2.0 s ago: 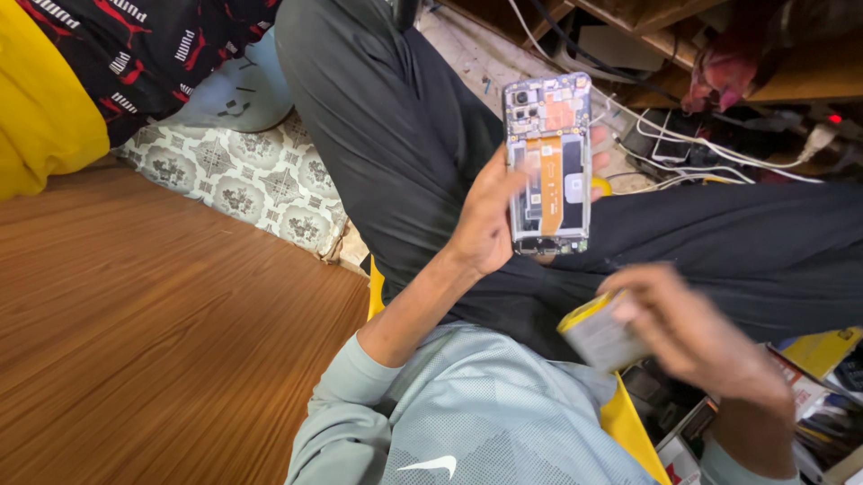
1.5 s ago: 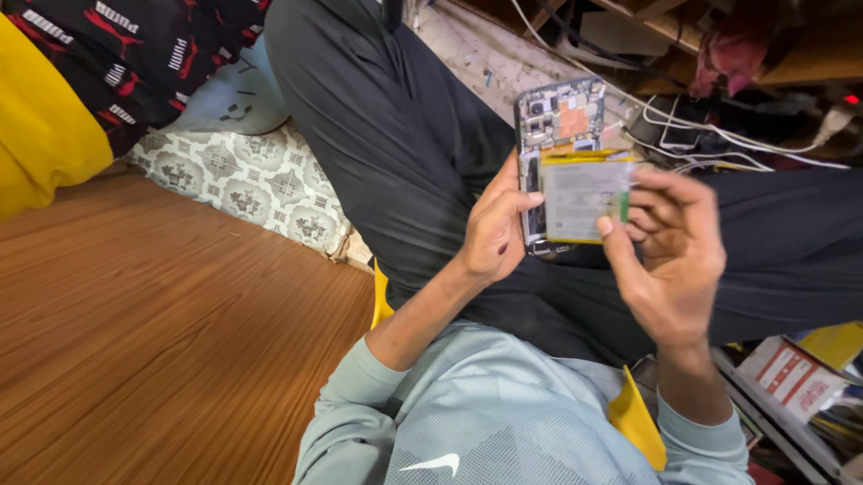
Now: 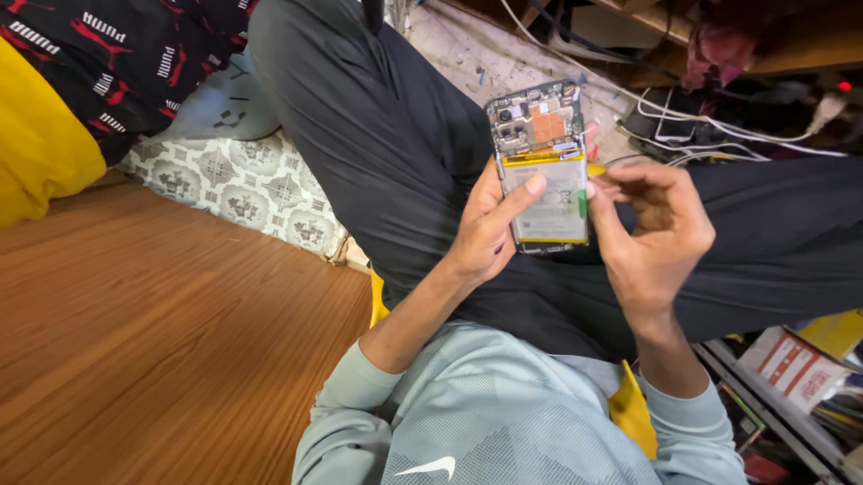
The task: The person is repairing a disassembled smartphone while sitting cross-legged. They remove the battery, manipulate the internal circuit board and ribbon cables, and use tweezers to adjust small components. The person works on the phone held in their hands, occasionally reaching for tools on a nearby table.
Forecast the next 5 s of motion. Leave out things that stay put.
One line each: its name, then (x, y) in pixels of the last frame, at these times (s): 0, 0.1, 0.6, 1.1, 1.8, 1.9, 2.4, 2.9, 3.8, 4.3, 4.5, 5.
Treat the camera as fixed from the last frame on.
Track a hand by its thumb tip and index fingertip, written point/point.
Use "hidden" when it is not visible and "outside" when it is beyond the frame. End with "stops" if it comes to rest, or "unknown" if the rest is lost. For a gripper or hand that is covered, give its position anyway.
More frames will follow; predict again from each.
opened smartphone with exposed circuit board: (542, 168) (539, 167) (535, 170) (546, 195) (558, 197) (558, 197) (562, 201) (558, 203) (554, 208) stops
silver phone battery with yellow edges: (545, 199) (545, 198) (539, 194) (553, 219) (560, 222) (559, 220) (565, 228) (563, 229) (563, 232) (561, 236) stops
left hand: (541, 184)/(553, 135) (537, 175)/(549, 128) (482, 150)/(499, 116) (520, 149)/(529, 124) (543, 166)/(552, 133) (547, 169)/(555, 136) (541, 173)/(551, 141) (525, 159)/(550, 141) (519, 166)/(549, 142) (553, 169)/(562, 144) (555, 167)/(562, 147) (545, 167)/(558, 144)
right hand: (590, 186)/(618, 172) (588, 184)/(605, 168) (572, 195)/(586, 157) (566, 186)/(589, 144) (581, 183)/(590, 157) (582, 183)/(591, 156) (580, 182)/(586, 161) (573, 183)/(577, 163) (571, 167)/(581, 156) (576, 175)/(575, 162) (573, 180)/(584, 169) (574, 174)/(582, 168)

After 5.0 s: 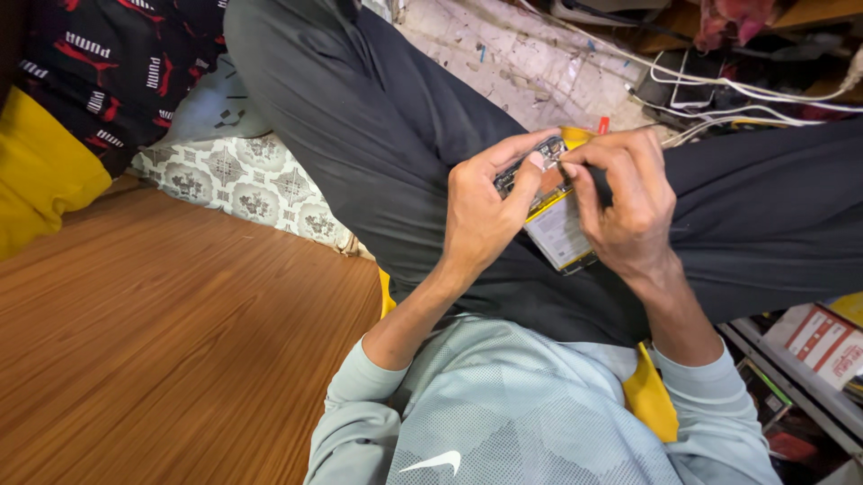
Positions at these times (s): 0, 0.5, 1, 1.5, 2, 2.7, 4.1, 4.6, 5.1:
left hand: (539, 155)/(552, 129) (541, 158)/(545, 136) (554, 156)/(551, 152) (552, 158)/(545, 166) (549, 159)/(547, 166) (535, 146)/(552, 133) (552, 161)/(557, 135) (550, 161)/(555, 137) (537, 160)/(546, 139)
right hand: (571, 160)/(578, 154) (568, 159)/(578, 150) (574, 166)/(575, 161) (572, 161)/(583, 155) (576, 165)/(579, 163) (576, 165)/(579, 158) (586, 173)/(576, 159) (582, 176)/(571, 154) (571, 172)/(563, 158)

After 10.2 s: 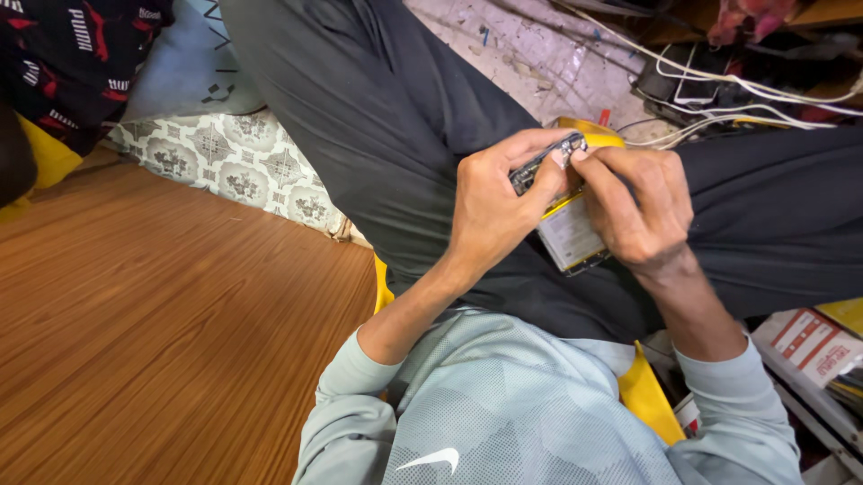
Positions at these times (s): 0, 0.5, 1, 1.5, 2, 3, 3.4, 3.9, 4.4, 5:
right hand: (592, 163)/(583, 153) (597, 157)/(589, 153) (596, 162)/(589, 153) (598, 159)/(588, 151) (589, 173)/(580, 155) (578, 165)/(622, 178) (579, 162)/(603, 125) (583, 159)/(583, 131) (582, 161)/(580, 131) (588, 162)/(598, 132)

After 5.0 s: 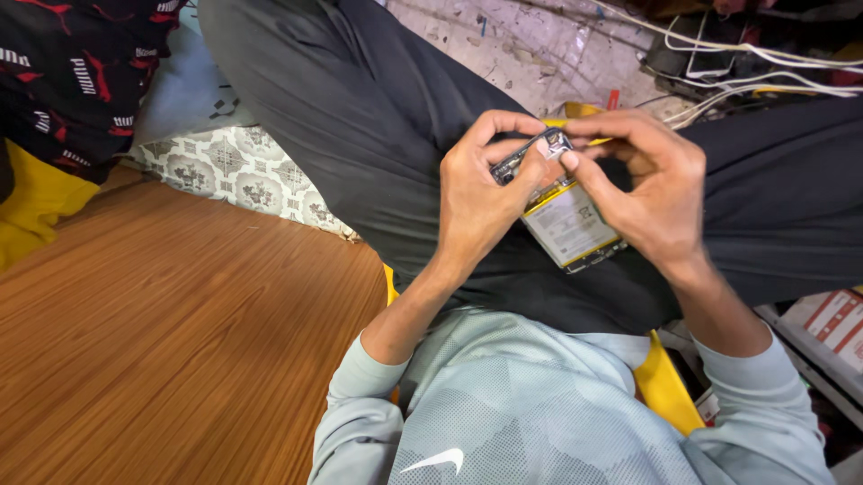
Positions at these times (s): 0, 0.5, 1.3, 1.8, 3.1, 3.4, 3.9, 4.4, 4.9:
left hand: (547, 148)/(536, 127) (540, 145)/(545, 125) (544, 143)/(545, 125) (541, 143)/(548, 124) stops
right hand: (570, 152)/(577, 121) (569, 151)/(580, 133) (566, 153)/(572, 144) (577, 153)/(577, 146) (587, 157)/(571, 149) (584, 157)/(568, 155) (581, 162)/(563, 154) (582, 150)/(569, 150) (581, 151)/(570, 149)

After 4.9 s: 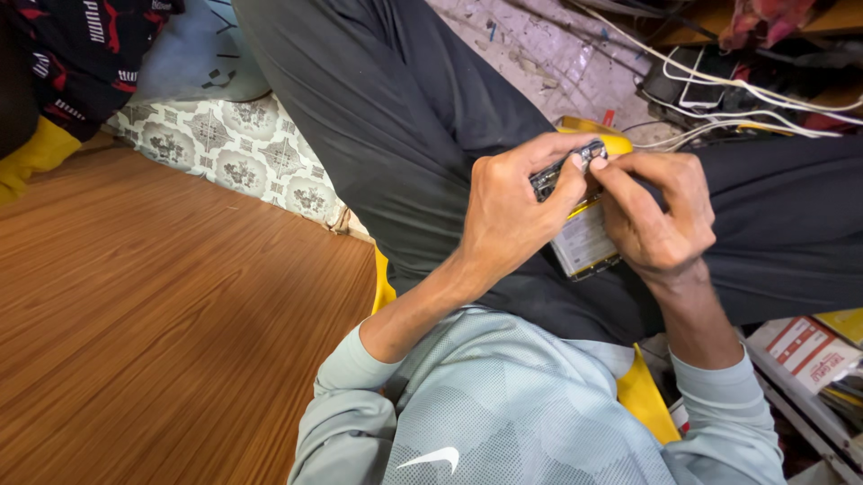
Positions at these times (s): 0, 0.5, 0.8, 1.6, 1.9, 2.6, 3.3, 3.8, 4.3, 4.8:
right hand: (608, 165)/(602, 162) (610, 169)/(600, 161) (610, 168)/(603, 161) (609, 169)/(603, 160) (608, 170)/(602, 157) (614, 168)/(607, 157) (609, 173)/(603, 162) (608, 183)/(602, 166) (614, 170)/(609, 161) (611, 175)/(605, 162)

